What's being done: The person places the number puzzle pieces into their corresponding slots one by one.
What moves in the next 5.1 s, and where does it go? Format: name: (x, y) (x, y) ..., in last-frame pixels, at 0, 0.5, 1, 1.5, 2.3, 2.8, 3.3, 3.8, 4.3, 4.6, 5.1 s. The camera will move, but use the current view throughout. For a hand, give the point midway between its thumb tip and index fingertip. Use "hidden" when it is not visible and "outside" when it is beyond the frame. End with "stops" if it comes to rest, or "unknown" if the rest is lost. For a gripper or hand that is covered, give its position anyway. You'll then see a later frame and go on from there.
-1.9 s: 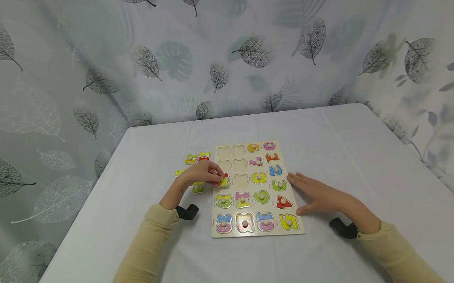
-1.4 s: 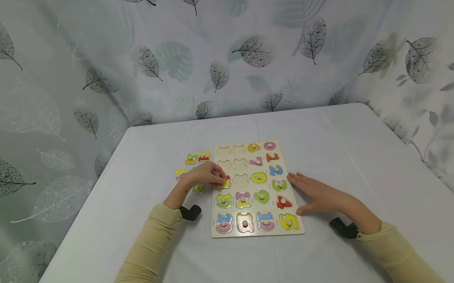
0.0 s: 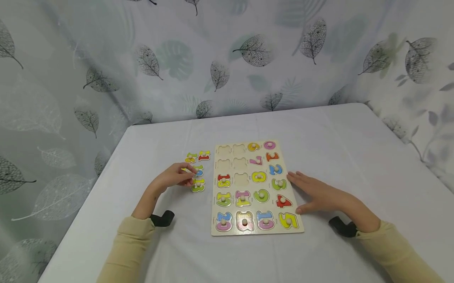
yellow and green number 13 piece: (199, 186) (199, 186) (199, 186) (205, 179) (241, 180) stops
left hand: (197, 176) (200, 182) (203, 186) (208, 179) (243, 177) (244, 179) (245, 180) (244, 176) (213, 158) (194, 158) (196, 166)

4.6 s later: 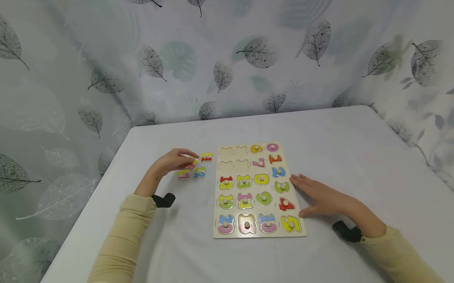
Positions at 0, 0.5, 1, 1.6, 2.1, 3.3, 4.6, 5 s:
green and blue number 12 piece: (199, 172) (199, 172) (202, 172) (219, 166) (240, 165) stops
yellow and pink number 17 piece: (183, 174) (183, 174) (183, 174) (183, 174) (183, 174) (183, 174) (185, 176) (193, 170)
left hand: (197, 159) (198, 167) (205, 171) (221, 165) (242, 163) (246, 162) (186, 175) (194, 170)

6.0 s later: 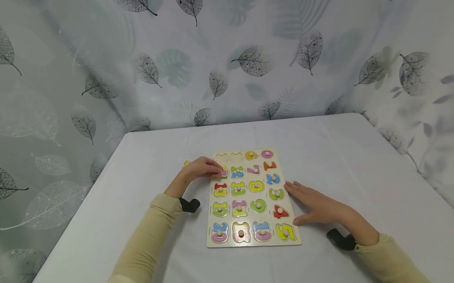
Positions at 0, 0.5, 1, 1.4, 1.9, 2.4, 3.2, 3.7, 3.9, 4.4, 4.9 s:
green and orange number 16 piece: (187, 164) (187, 164) (187, 164) (187, 164) (187, 164) (189, 165) (202, 156) (222, 157) stops
left hand: (224, 171) (225, 173) (216, 165) (191, 158) (190, 163) (190, 164) (203, 154) (223, 155) stops

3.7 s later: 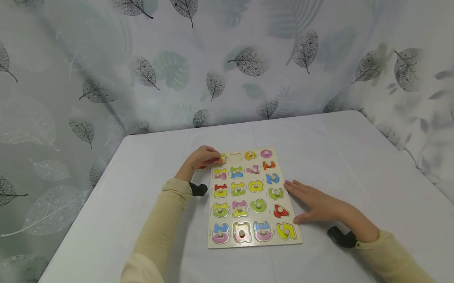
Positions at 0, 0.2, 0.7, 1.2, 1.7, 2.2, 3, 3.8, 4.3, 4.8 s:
yellow and red number 11 piece: (202, 167) (202, 167) (202, 167) (202, 167) (202, 167) (202, 167) (203, 165) (233, 157) (236, 158) hidden
left hand: (222, 156) (223, 157) (222, 158) (223, 158) (209, 151) (204, 162) (206, 162) (236, 155) (239, 157) unknown

